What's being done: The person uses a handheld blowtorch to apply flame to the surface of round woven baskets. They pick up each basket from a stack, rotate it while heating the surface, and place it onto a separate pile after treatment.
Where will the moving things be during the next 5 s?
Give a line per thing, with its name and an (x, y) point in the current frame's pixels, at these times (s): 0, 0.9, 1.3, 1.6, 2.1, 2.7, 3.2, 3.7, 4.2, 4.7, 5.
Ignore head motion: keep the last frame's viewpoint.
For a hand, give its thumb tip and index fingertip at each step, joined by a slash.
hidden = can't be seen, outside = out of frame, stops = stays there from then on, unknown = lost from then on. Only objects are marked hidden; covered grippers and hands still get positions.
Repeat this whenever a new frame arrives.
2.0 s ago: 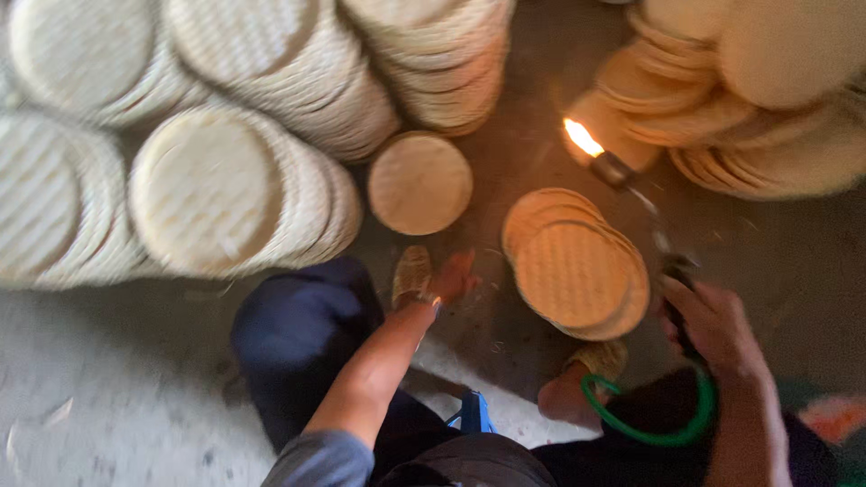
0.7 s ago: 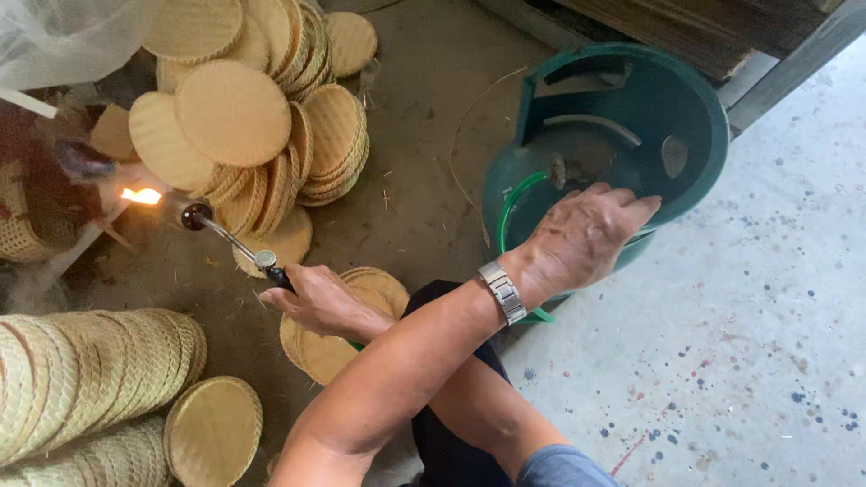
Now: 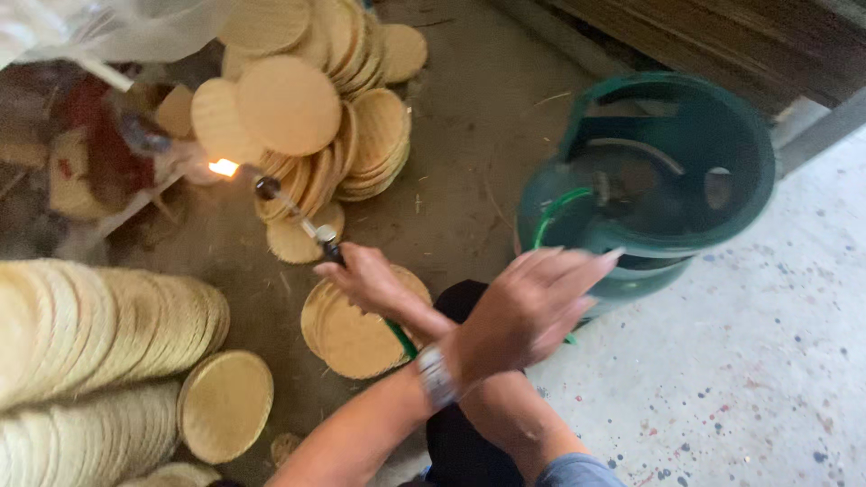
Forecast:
gas blowtorch with green hose: (314, 233) (316, 224) (307, 231) (305, 246) (328, 326) (306, 338) (311, 321) (306, 304) (314, 306) (305, 304) (297, 301)
round woven bamboo tray: (365, 329) (365, 329) (350, 314) (328, 316) (165, 327) (121, 356) (123, 367) (137, 378) (147, 387) (164, 388) (174, 388)
left hand: (578, 307)/(602, 259) (371, 370)/(373, 379) (361, 345)/(370, 355) (348, 346)/(353, 347) (234, 362)/(238, 361) (191, 388)/(198, 384) (170, 402)/(180, 396) (168, 412)/(177, 408) (168, 415)/(171, 428) (181, 412)/(183, 427) (190, 410)/(194, 423)
right hand: (316, 267)/(343, 276) (330, 256)/(345, 266) (322, 261)/(337, 272) (321, 273)/(337, 284) (350, 339)/(373, 350) (326, 350)/(355, 357) (331, 336)/(362, 343) (328, 321)/(360, 331) (335, 314)/(362, 329) (324, 314)/(353, 329) (315, 312)/(342, 327)

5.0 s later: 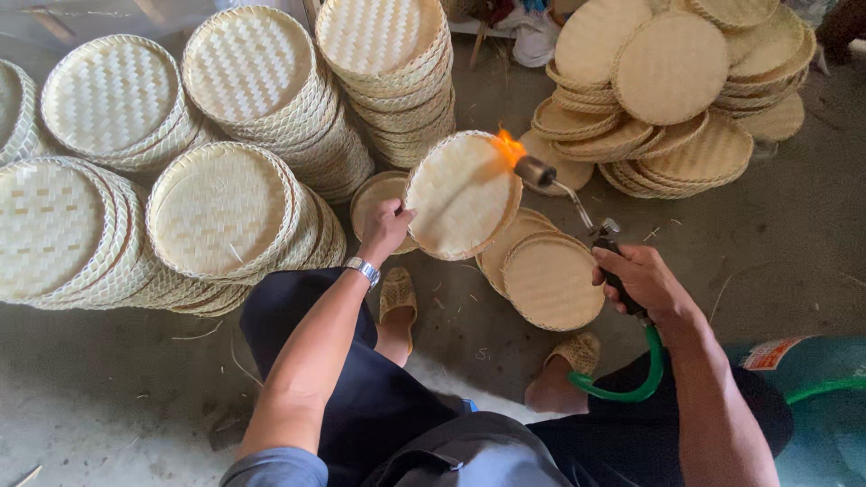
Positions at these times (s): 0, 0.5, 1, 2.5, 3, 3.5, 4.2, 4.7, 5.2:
gas blowtorch with green hose: (593, 230) (589, 233) (584, 272) (625, 225) (588, 240) (556, 253) (546, 271) (561, 254) (568, 245)
round woven bamboo tray: (461, 195) (479, 204) (480, 190) (532, 268) (516, 315) (491, 220) (447, 142) (438, 149) (435, 160)
left hand: (415, 210)/(404, 219) (435, 220)/(424, 227) (438, 221)/(438, 230) (471, 245)/(447, 207) (469, 259)/(468, 257) (436, 224)/(439, 224) (402, 194)/(400, 188) (390, 196)/(393, 182) (388, 205)/(388, 196)
right hand: (598, 251)/(599, 280) (587, 254)/(587, 280) (582, 300)/(580, 324) (602, 274)/(614, 270) (581, 288)/(589, 284) (570, 285)/(573, 304) (557, 307)/(561, 315) (570, 283)/(580, 305) (576, 278)/(584, 301)

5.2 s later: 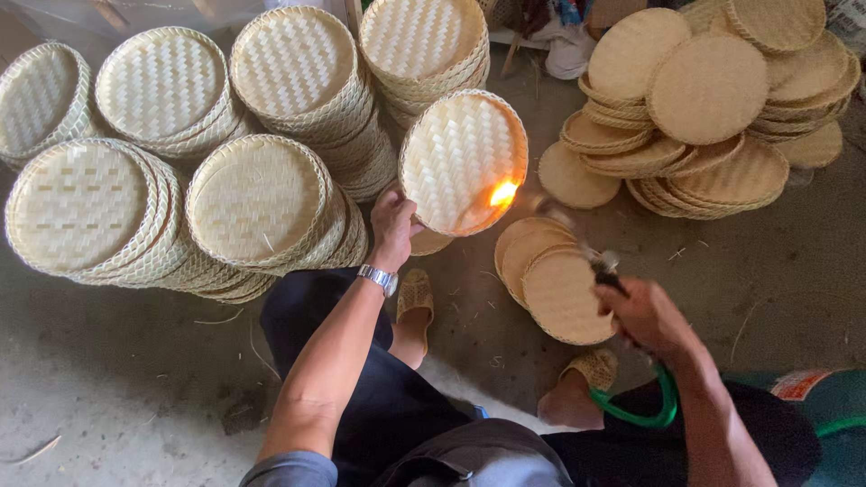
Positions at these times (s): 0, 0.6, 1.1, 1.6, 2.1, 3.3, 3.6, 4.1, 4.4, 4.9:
gas blowtorch with green hose: (593, 257) (606, 252) (602, 266) (610, 250) (571, 246) (573, 284) (570, 276) (586, 267) (561, 275) (553, 286)
round woven bamboo tray: (464, 162) (466, 180) (465, 185) (466, 194) (479, 219) (464, 231) (481, 223) (480, 206) (480, 199) (434, 165)
left hand: (414, 203)/(413, 195) (412, 203)/(412, 202) (409, 202)/(414, 200) (412, 207)/(413, 212) (439, 212)/(435, 204) (455, 224)/(454, 223) (444, 214)/(450, 218) (431, 209)/(437, 204) (446, 212)/(452, 205) (399, 189)/(405, 179)
right hand: (599, 291)/(604, 314) (610, 279)/(617, 308) (604, 292)/(606, 319) (614, 272)/(617, 301) (576, 277)/(581, 301) (589, 315)/(591, 336) (581, 305)/(584, 329) (596, 299)/(595, 323) (575, 302)/(578, 328) (567, 318)/(575, 342)

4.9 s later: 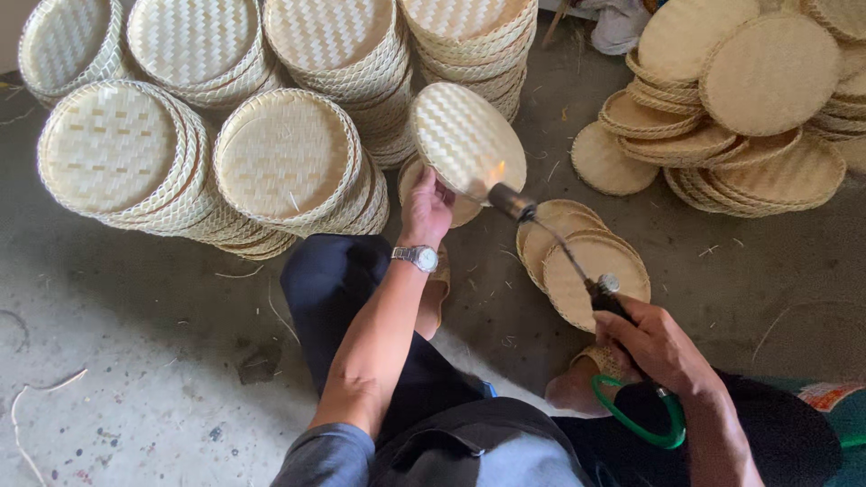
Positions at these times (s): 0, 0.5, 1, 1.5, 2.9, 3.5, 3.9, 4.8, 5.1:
gas blowtorch with green hose: (586, 279) (615, 267) (639, 270) (649, 273) (646, 266) (658, 266) (690, 244) (622, 257) (643, 251)
round woven bamboo tray: (467, 142) (458, 137) (469, 125) (473, 142) (496, 214) (477, 194) (459, 199) (499, 195) (472, 182)
left hand: (428, 166)/(435, 156) (397, 163)/(406, 155) (392, 143)/(400, 132) (388, 130)/(397, 117) (481, 197)/(493, 187) (476, 176)/(482, 170) (476, 226)/(478, 219) (472, 187)/(477, 177) (472, 192)/(470, 182)
right hand: (598, 313)/(605, 338) (622, 304)/(619, 330) (654, 304)/(647, 330) (666, 302)/(657, 331) (655, 294)/(655, 326) (667, 297)/(667, 325) (691, 275)/(684, 297) (626, 282)/(623, 305) (647, 279)/(639, 302)

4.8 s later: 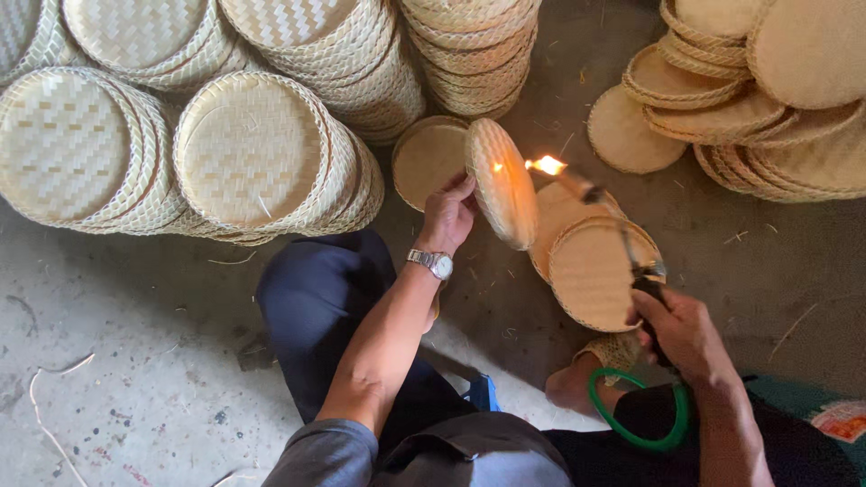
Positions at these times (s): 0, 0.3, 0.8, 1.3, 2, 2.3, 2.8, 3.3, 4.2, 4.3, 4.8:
gas blowtorch with green hose: (636, 266) (663, 259) (668, 254) (720, 236) (738, 227) (739, 227) (737, 243) (713, 273) (591, 279) (580, 285) (626, 281)
round woven bamboo tray: (502, 184) (474, 168) (444, 180) stops
round woven bamboo tray: (605, 273) (605, 273) (605, 273) (605, 273) (599, 282) (586, 268) (569, 247) (503, 84) (479, 64) (482, 64) (500, 83)
left hand: (470, 177)/(476, 164) (471, 182)/(471, 169) (447, 209)/(446, 188) (501, 273)/(487, 264) (567, 296)/(548, 301) (547, 281)/(539, 283) (518, 269)/(515, 261) (442, 147)/(442, 137) (433, 142)/(427, 128) (435, 142)/(430, 128) (443, 147)/(439, 135)
right hand: (638, 296)/(632, 321) (665, 293)/(654, 317) (672, 289)/(663, 312) (715, 272)/(705, 293) (726, 261)/(712, 282) (727, 263)/(717, 285) (723, 283)/(713, 308) (695, 316)/(683, 336) (582, 321)/(583, 341) (581, 323)/(581, 342) (617, 319)/(617, 344)

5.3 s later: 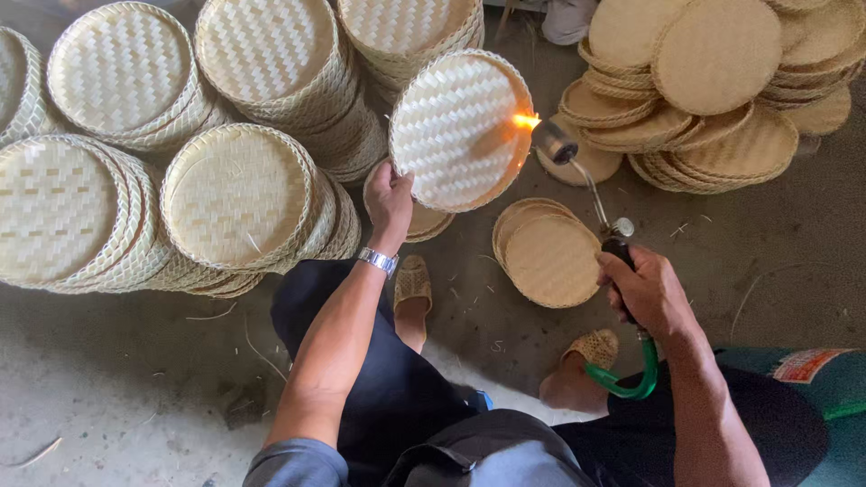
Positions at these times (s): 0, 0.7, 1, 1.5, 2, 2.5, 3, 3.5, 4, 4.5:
gas blowtorch with green hose: (606, 225) (619, 187) (613, 239) (599, 187) (540, 193) (577, 208) (617, 220) (636, 217) (650, 228) (634, 245)
round woven bamboo tray: (461, 131) (462, 136) (463, 136) (464, 149) (468, 160) (460, 156) (460, 152) (534, 200) (547, 278) (516, 247)
left hand: (410, 174)/(407, 160) (413, 174)/(410, 165) (415, 175)/(412, 170) (417, 179)/(415, 172) (429, 179)/(426, 180) (424, 179)/(420, 175) (426, 184)/(425, 185) (488, 255)/(486, 233) (487, 211)/(471, 168) (454, 206)/(450, 210)
right hand: (604, 257)/(605, 283) (618, 223)/(620, 249) (615, 271)/(615, 297) (593, 218)/(595, 245) (545, 230)/(549, 253) (567, 237)/(566, 259) (596, 251)/(594, 263) (599, 243)/(605, 249) (623, 276)/(632, 274) (625, 281)/(620, 300)

